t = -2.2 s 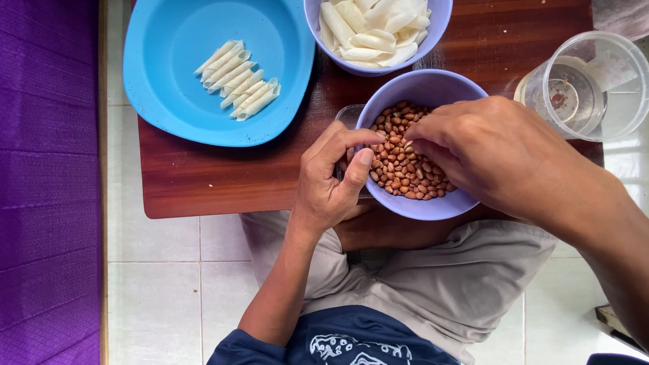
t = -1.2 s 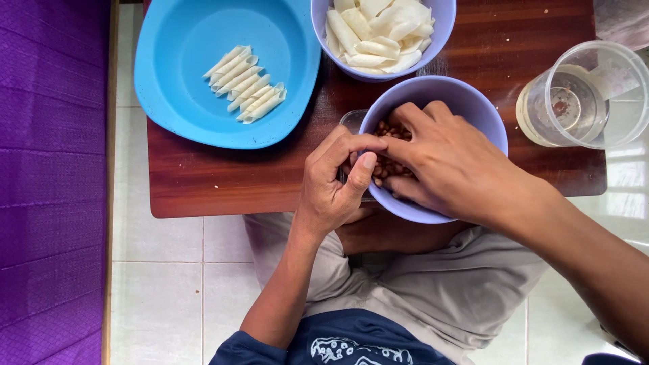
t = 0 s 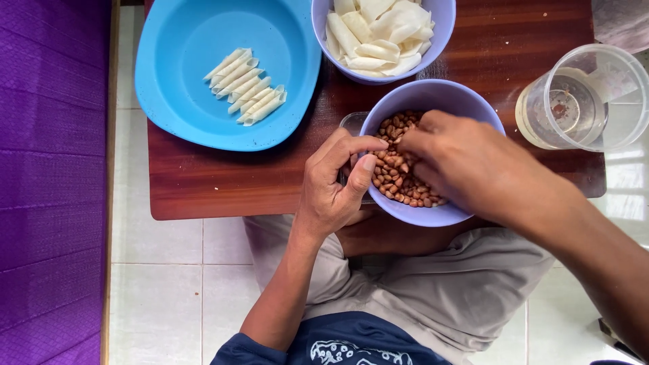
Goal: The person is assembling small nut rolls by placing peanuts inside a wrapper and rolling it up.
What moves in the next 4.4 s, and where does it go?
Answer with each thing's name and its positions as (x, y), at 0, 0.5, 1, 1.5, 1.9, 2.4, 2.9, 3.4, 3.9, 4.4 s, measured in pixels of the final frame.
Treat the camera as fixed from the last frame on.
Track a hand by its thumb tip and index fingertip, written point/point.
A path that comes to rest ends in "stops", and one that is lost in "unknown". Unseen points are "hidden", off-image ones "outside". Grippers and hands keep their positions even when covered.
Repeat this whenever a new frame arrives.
left hand: (373, 160)/(383, 149) (374, 161)/(384, 147) (374, 164)/(384, 152) (373, 162)/(383, 150) (372, 162)/(382, 151) (372, 162)/(382, 151) (372, 162)/(382, 151) (370, 162)/(381, 148) (376, 166)/(383, 154) (373, 165)/(375, 170)
right hand: (422, 169)/(411, 151) (406, 162)/(402, 153) (400, 159)/(406, 151) (415, 168)/(399, 145) (451, 195)/(421, 139) (450, 152)/(432, 135) (448, 143)/(432, 120) (387, 179)/(383, 151) (412, 174)/(403, 150) (397, 170)/(389, 158)

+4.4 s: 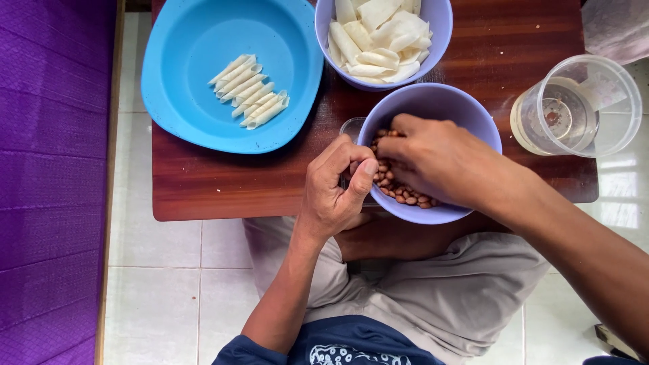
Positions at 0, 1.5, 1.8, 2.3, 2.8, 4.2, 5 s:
left hand: (373, 164)/(375, 169) (377, 166)/(378, 169) (378, 168)/(381, 167) (447, 197)/(468, 136) (462, 172)/(464, 153) (447, 154)/(451, 150) (443, 166)/(450, 156)
right hand: (396, 170)/(389, 159) (436, 167)/(417, 139) (496, 141)/(490, 118) (513, 172)/(512, 159) (517, 173)/(498, 165) (511, 175)/(498, 164) (510, 176)/(496, 163)

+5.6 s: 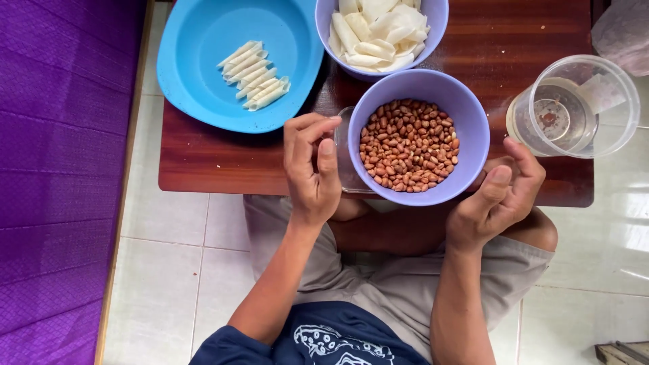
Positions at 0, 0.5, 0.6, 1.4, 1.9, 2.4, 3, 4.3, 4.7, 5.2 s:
purple bowl of peanuts: (419, 138) (419, 138) (419, 138) (419, 138) (419, 138) (423, 136) (424, 126) outside outside outside
purple bowl of white wrappers: (381, 21) (381, 21) (381, 21) (381, 21) (381, 21) (381, 21) (381, 21) (389, 4) outside outside
left hand: (331, 142)/(338, 120) (360, 164)/(350, 116) (359, 163)/(351, 115) (357, 162)/(353, 119) (350, 147)/(348, 105) (342, 127)/(352, 89) (366, 105)/(380, 64) (416, 50)/(421, 10) (424, 42)/(434, 14) (352, 77)/(360, 52)
right hand: (509, 170)/(509, 140) (513, 190)/(484, 145) (521, 187)/(493, 147) (499, 181)/(486, 155) (540, 155)/(544, 117) (485, 116)/(470, 107) (482, 110)/(474, 72) outside outside outside

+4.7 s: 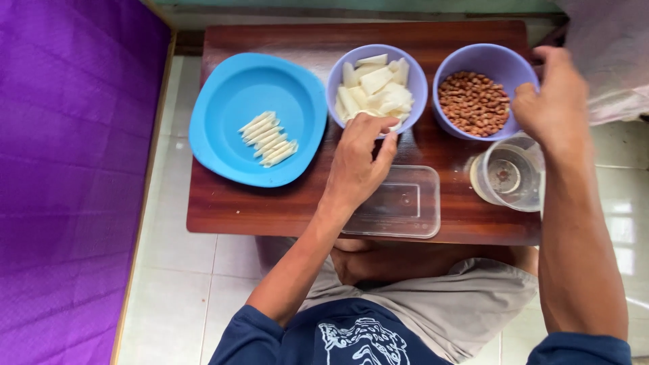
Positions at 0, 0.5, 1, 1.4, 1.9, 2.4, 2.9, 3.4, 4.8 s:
small white square wrapper: hidden hidden (388, 93) (404, 145) (397, 175) (393, 180) (401, 183) (392, 186) (390, 187)
left hand: (391, 138)/(396, 121) (343, 159)/(348, 144) (339, 143)/(348, 129) (400, 145)/(402, 151) (396, 170)/(401, 177) (394, 182)/(397, 176) (393, 180)/(394, 175) (390, 176)/(393, 169) (382, 176)/(385, 172)
right hand: (532, 87)/(542, 52) (392, 105)/(391, 91) (399, 89)/(399, 84) (421, 142)/(421, 130) (411, 166)/(407, 173) (402, 174)/(402, 170) (414, 174)/(413, 173) (398, 176)/(401, 173) (402, 175)/(403, 177)

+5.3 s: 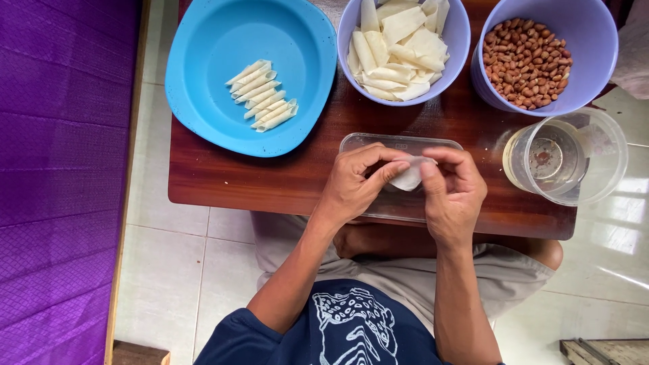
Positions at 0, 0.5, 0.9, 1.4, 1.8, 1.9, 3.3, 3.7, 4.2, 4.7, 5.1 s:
small white square wrapper: (410, 173) (414, 170) (418, 171) (415, 170) (411, 171) (412, 169) (404, 173) (399, 170) (402, 172) (396, 167) (393, 175)
left hand: (408, 164)/(411, 159) (411, 169)/(392, 189) (413, 172)/(404, 182) (409, 169)/(405, 171) (407, 159)/(395, 180) (406, 160)/(390, 186) (392, 160)/(387, 181) (386, 156)/(391, 174) (393, 159)/(400, 168) (388, 150)/(386, 175) (395, 156)/(390, 177)
right hand: (422, 161)/(423, 152) (423, 157)/(424, 155) (429, 157)/(426, 155) (424, 157)/(420, 156) (424, 162)/(419, 159) (415, 163)/(415, 161) (412, 165)/(420, 155) (409, 163)/(412, 159) (414, 159)/(415, 154) (408, 160)/(411, 150) (415, 159)/(419, 141)

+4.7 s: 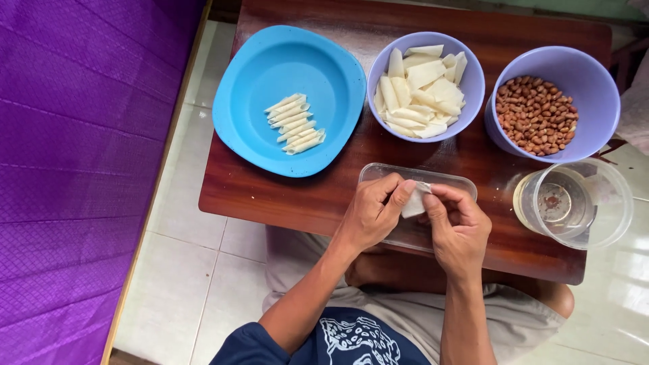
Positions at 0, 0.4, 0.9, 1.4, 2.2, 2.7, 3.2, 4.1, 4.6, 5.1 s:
small white square wrapper: (416, 199) (413, 205) (418, 213) (420, 214) (421, 205) (427, 205) stops
left hand: (410, 182)/(406, 205) (417, 188)/(410, 206) (421, 200)/(419, 204) (401, 190)/(403, 194) (407, 193)/(419, 188) (412, 191)/(424, 182) (487, 135)/(495, 124) (490, 143)/(497, 137) stops
right hand: (427, 194)/(430, 186) (434, 194)/(438, 178) (433, 209)/(446, 192) (442, 211)/(451, 203) (424, 214)/(426, 208) (463, 227)/(466, 216) (492, 123)/(505, 97) (538, 128)/(530, 118) (541, 116)/(541, 106) (566, 105)/(559, 90)

